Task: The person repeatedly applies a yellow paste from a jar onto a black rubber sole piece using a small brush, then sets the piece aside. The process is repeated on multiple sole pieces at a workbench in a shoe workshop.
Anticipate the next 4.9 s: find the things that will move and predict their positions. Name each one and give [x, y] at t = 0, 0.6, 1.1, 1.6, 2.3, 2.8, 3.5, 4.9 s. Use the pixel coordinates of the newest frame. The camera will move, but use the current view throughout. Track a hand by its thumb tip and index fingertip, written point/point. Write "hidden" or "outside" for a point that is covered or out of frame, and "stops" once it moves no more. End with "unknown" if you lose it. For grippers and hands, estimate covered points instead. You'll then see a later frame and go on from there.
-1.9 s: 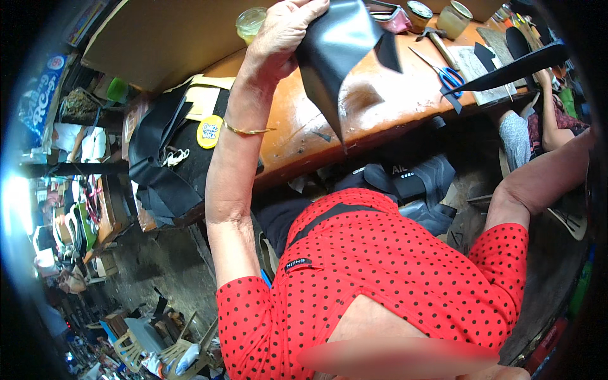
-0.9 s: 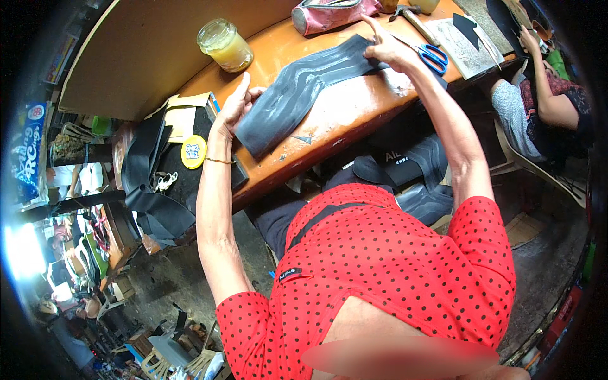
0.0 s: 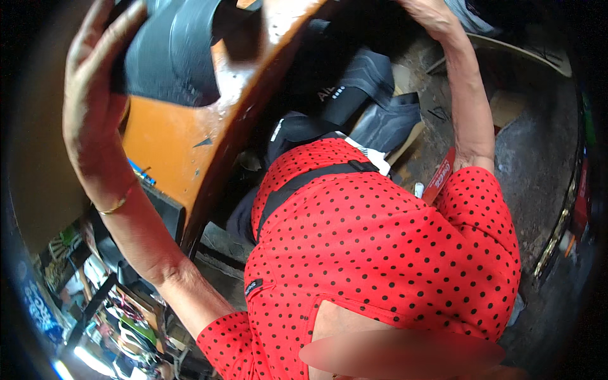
black rubber piece with glue streaks: [179, 33] [439, 82] [378, 85] [315, 135] stops
black angled rubber sole piece: hidden hidden hidden hidden [119, 269] [86, 262] [91, 134] [213, 49]
left hand: [137, 7]/outside [400, 48]/[424, 27] [315, 82]/[323, 71] [178, 135]/[157, 115] [105, 268]/[107, 274] [94, 276]/[75, 266] [109, 189]/[89, 190] [128, 250]/[130, 262]
right hand: outside [454, 69]/[418, 66] [380, 117]/[374, 99] [402, 81]/[423, 86] [173, 107]/[138, 41] [178, 267]/[142, 306] unknown

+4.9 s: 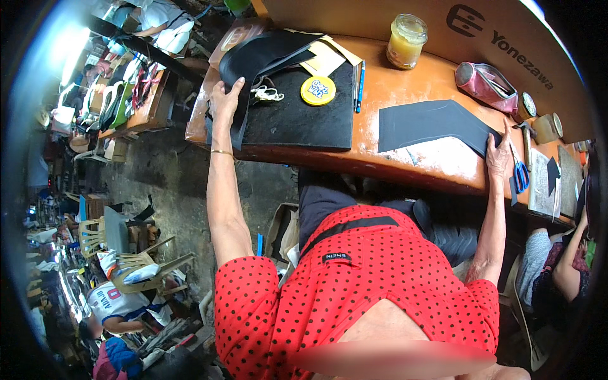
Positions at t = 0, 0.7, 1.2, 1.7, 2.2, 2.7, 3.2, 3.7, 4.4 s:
black angled rubber sole piece: [443, 119] [443, 118] [484, 128] [482, 132] [447, 112] [442, 121] stops
left hand: [242, 81]/[221, 84] [242, 79]/[218, 78] [240, 75]/[216, 71] [432, 126]/[429, 110] [397, 112]/[407, 88] [383, 124]/[382, 115] stops
right hand: [491, 133]/[506, 118] [492, 133]/[510, 120] [543, 139]/[558, 131] [532, 129]/[548, 109] [504, 137]/[518, 117] [431, 66]/[438, 35] [402, 62]/[403, 35] [410, 17]/outside [516, 140]/[515, 119]

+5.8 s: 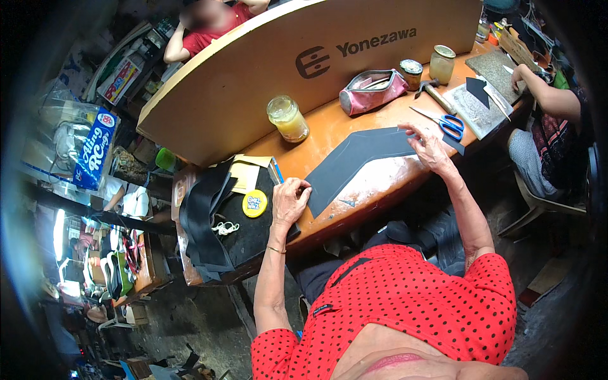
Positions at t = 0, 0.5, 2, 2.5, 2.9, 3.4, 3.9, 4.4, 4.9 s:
left hand: [310, 190]/[306, 188] [301, 176]/[292, 176] [130, 291]/[78, 226] [298, 186]/[288, 166] [307, 196]/[304, 183] stops
right hand: [411, 142]/[402, 127] [404, 142]/[405, 121] [403, 150]/[410, 128] [403, 148]/[410, 125] [405, 147]/[410, 125] [405, 147]/[411, 125] [406, 143]/[409, 120] [418, 156]/[410, 143] [426, 162]/[414, 143]

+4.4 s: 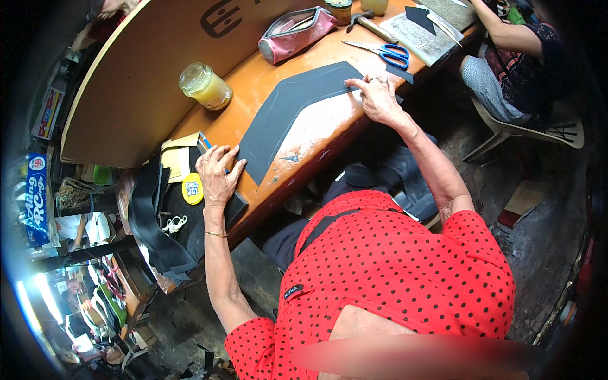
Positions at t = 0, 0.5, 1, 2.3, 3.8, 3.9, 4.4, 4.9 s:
left hand: [243, 162]/[236, 149] [244, 164]/[236, 150] [247, 163]/[238, 150] [122, 276]/[73, 265] unknown
right hand: [361, 92]/[349, 80] [372, 97]/[354, 78] [375, 104]/[365, 84] [317, 115]/[299, 99] [308, 119]/[303, 86] [307, 119]/[303, 87] [308, 118]/[304, 87] [233, 98]/[211, 67]

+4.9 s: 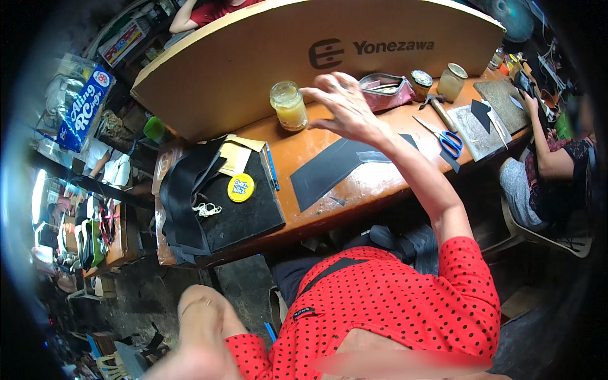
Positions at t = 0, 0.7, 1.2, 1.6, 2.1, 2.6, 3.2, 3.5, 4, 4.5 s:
right hand: [314, 128]/[307, 93] [285, 120]/[282, 94] [375, 169]/[362, 156] [372, 183]/[355, 166] [372, 174]/[346, 162] [332, 211]/[309, 194] [292, 122]/[281, 99] [288, 115]/[285, 86] [330, 157]/[315, 143] [353, 192]/[342, 172]

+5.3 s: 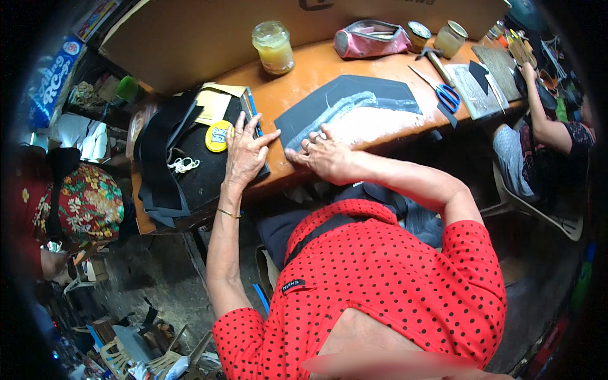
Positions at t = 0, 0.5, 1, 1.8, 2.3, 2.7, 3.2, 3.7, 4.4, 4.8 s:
left hand: [263, 145]/[277, 133] [265, 147]/[278, 136] [265, 148]/[278, 137] [257, 149]/[273, 135] [257, 150]/[274, 136] [258, 150]/[274, 136] [260, 150]/[277, 136] [276, 142]/[285, 130] [282, 134]/[287, 129] [282, 135]/[286, 128]
right hand: [311, 160]/[289, 152] [276, 63]/[269, 39] [258, 47]/[257, 17] [401, 103]/[400, 89] [396, 109]/[390, 88] [362, 103]/[354, 81] [348, 106]/[330, 96] [285, 48]/[269, 24] [292, 40]/[269, 14] [324, 52]/[319, 32]

